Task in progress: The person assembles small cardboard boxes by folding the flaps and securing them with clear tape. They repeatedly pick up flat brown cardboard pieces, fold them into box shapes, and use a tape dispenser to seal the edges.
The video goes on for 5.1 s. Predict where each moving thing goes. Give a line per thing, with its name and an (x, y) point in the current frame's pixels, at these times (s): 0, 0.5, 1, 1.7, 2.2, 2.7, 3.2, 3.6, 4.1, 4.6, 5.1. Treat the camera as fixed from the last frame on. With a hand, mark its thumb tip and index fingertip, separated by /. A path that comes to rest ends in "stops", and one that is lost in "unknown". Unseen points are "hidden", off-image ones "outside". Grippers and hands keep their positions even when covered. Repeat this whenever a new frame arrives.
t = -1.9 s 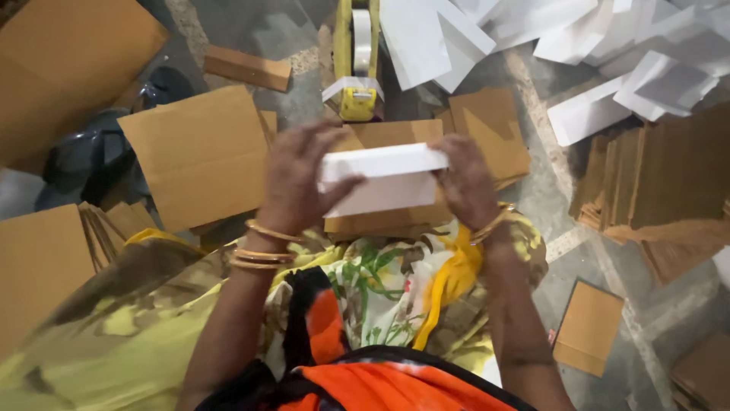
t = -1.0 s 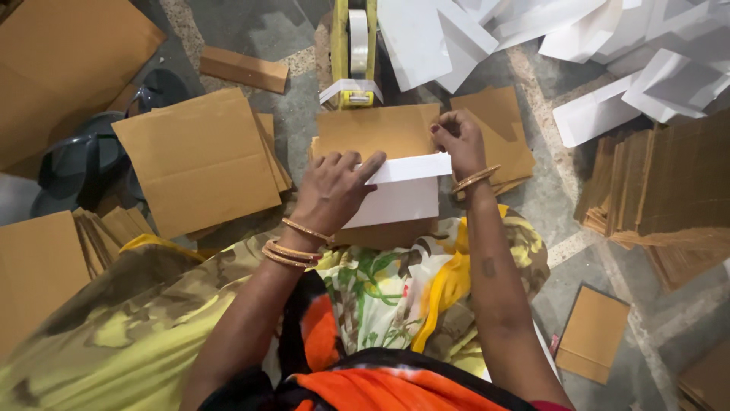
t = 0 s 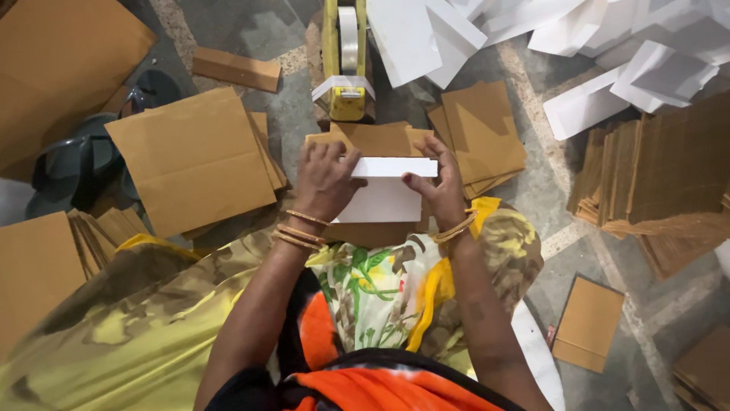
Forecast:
white L-shaped foam piece: (376, 183) (361, 178) (363, 176) (358, 179) (351, 184) (355, 166) (353, 160) (353, 158) (355, 153) (337, 151) (339, 147)
small creased brown cardboard piece: (484, 129) (484, 129) (487, 123) (482, 130) (413, 161) (346, 208) (361, 195) (360, 193) (352, 193) (344, 188) (346, 183)
left hand: (364, 185)/(356, 154) (360, 182)/(350, 158) (358, 180)/(349, 157) (358, 179)/(350, 155) (347, 183)/(346, 157) (364, 190)/(348, 157) (351, 178)/(347, 153) (357, 176)/(345, 152) (329, 173)/(308, 134) (329, 155)/(331, 143) (329, 155)/(333, 141)
right hand: (404, 177)/(427, 137) (440, 129)/(446, 111) (460, 152)/(487, 124) (491, 124)/(492, 128) (397, 214)/(407, 190) (356, 234)/(344, 196) (440, 155)/(433, 140) (379, 165)/(387, 133) (385, 164)/(396, 141) (361, 156)/(369, 132) (358, 82)/(361, 91)

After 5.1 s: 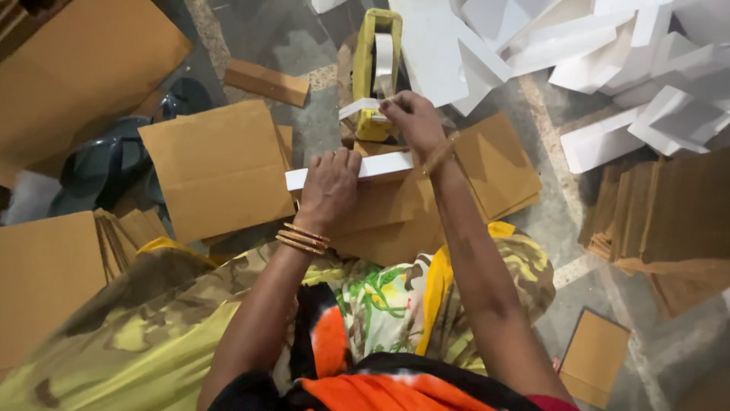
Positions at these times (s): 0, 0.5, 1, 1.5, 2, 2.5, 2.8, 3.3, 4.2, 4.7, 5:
white L-shaped foam piece: (360, 167) (361, 165) (361, 167) (366, 170) (373, 196) (372, 190) (401, 183) (398, 182) (415, 164) (406, 172) (403, 173)
small creased brown cardboard piece: (367, 203) (364, 204) (364, 204) (370, 207) (374, 226) (371, 223) (393, 217) (395, 216) (418, 198) (406, 208) (405, 209)
left hand: (351, 173)/(356, 160) (351, 171)/(356, 153) (347, 174)/(356, 158) (352, 182)/(358, 167) (365, 201)/(369, 183) (365, 200)/(369, 179) (346, 193)/(353, 167) (347, 196)/(355, 169) (382, 182)/(369, 162) (372, 188)/(369, 159) (371, 189)/(372, 159)
right hand: (384, 105)/(386, 113) (393, 186)/(394, 182) (417, 147)/(417, 116) (384, 146)/(389, 108) (401, 181)/(395, 143) (402, 216)/(405, 180) (442, 204)/(440, 173) (387, 103)/(383, 110) (376, 198)/(371, 192) (385, 140)/(397, 99) (379, 141)/(393, 103)

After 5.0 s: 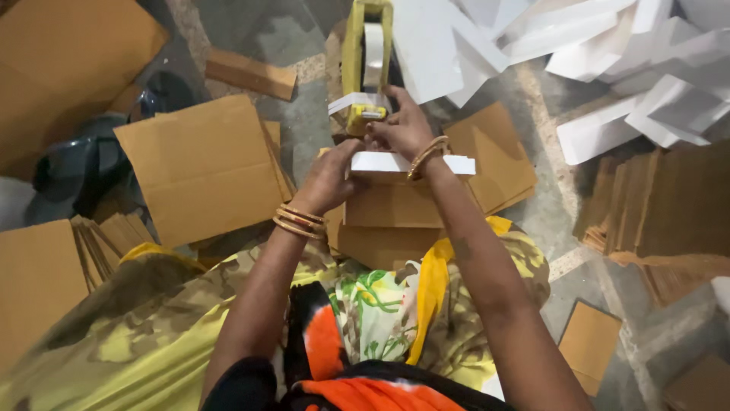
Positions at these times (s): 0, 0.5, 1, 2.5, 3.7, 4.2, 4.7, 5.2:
white L-shaped foam piece: (399, 163) (402, 171) (398, 177) (382, 153) (355, 150) (355, 144) (355, 150) (357, 151)
small creased brown cardboard piece: (401, 201) (401, 205) (398, 211) (380, 189) (358, 188) stops
left hand: (367, 181)/(367, 150) (361, 186)/(364, 151) (362, 192)/(374, 160) (360, 165)/(379, 139) (336, 162)/(348, 142) stops
right hand: (374, 130)/(388, 91) (374, 142)/(391, 93) (370, 146)/(389, 96) (428, 202)/(456, 165) (381, 89)/(378, 99) (388, 171)/(386, 165) (403, 143)/(406, 108) (383, 121)/(392, 93)

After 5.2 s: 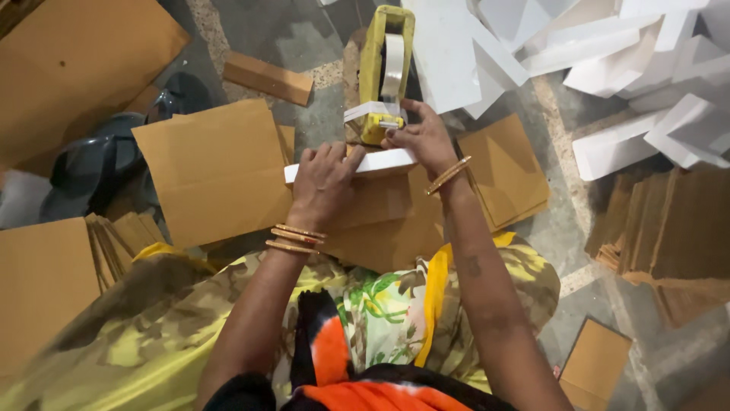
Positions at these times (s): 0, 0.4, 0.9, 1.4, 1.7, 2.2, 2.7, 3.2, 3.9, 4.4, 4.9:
white L-shaped foam piece: (365, 162) (363, 166) (373, 192) (376, 187) (406, 184) (398, 183) (422, 165) (423, 164) (408, 167) (428, 175) (412, 182)
small creased brown cardboard piece: (365, 200) (364, 202) (367, 222) (371, 221) (398, 218) (393, 218) (424, 202) (405, 204) (410, 202) (410, 214) (411, 219)
left hand: (346, 173)/(359, 150) (344, 176)/(359, 154) (362, 195)/(369, 180) (356, 189)/(369, 176) (359, 192)/(359, 171) (356, 195)/(359, 170) (361, 187)/(373, 158) (366, 186)/(372, 161) (374, 186)/(375, 159) (367, 193)/(375, 166) (374, 202)/(373, 165)
right hand: (391, 133)/(400, 105) (390, 139)/(405, 101) (403, 176)/(412, 137) (409, 200)/(404, 174) (453, 200)/(437, 163) (392, 108)/(389, 115) (379, 194)/(375, 188) (401, 180)/(404, 177) (381, 140)/(397, 100) (383, 141)/(392, 110) (372, 156)/(373, 123)

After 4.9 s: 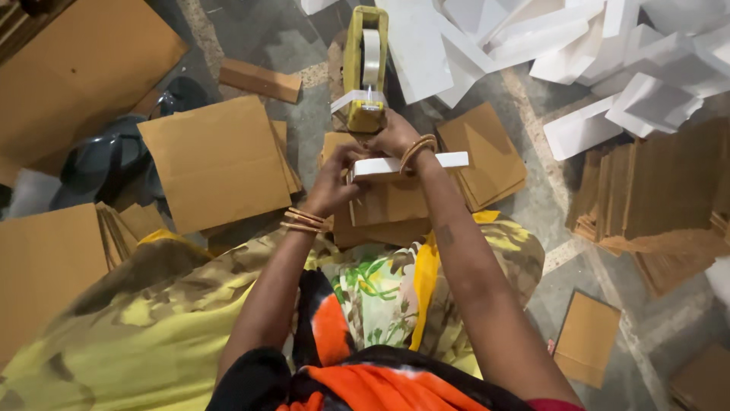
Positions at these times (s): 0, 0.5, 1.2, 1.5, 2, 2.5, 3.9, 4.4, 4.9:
white L-shaped foam piece: (399, 164) (396, 163) (390, 163) (259, 96) hidden hidden hidden hidden hidden
small creased brown cardboard piece: (399, 200) (400, 198) (388, 199) (171, 67) hidden hidden hidden hidden hidden
white L-shaped foam piece: (417, 50) (417, 50) (417, 50) (417, 50) (430, 42) (396, 105) (379, 195) (364, 195) (394, 195)
brown cardboard sheet: hidden hidden hidden (387, 193) (387, 193) (387, 193) (366, 151) (342, 153) (384, 157)
left hand: (365, 186)/(362, 150) (373, 186)/(373, 157) (345, 187)/(345, 162) (227, 117)/(209, 101) (101, 132)/(148, 110) (276, 93)/(285, 92) (349, 173)/(349, 169) (331, 194)/(334, 171) (357, 190)/(361, 161)
right hand: (362, 144)/(362, 113) (361, 140)/(367, 108) (409, 157)/(426, 128) (483, 143)/(485, 137) (446, 77)/(450, 77) (420, 178)/(437, 157) (407, 149)/(404, 141) (408, 149)/(406, 142) (430, 157)/(425, 136)

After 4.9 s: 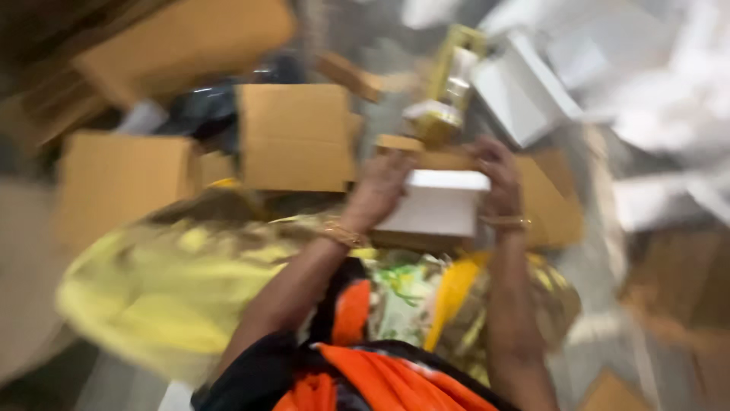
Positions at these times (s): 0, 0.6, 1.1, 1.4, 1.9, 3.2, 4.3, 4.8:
white L-shaped foam piece: (433, 198) (438, 183) (440, 182) (440, 177) (434, 186) (418, 172) (435, 161) (442, 159)
left hand: (398, 186)/(409, 158) (405, 167)/(426, 143) (421, 178)/(429, 141) (426, 174)/(415, 149) (425, 178)/(410, 148) (404, 150)/(395, 130) (429, 162)/(422, 137) (427, 161)/(424, 135)
right hand: (480, 170)/(479, 148) (501, 171)/(496, 143) (465, 175)/(471, 159) (465, 173)/(472, 152) (463, 176)/(473, 150) (467, 161)/(462, 147) (488, 155)/(478, 140) (541, 188)/(594, 164)

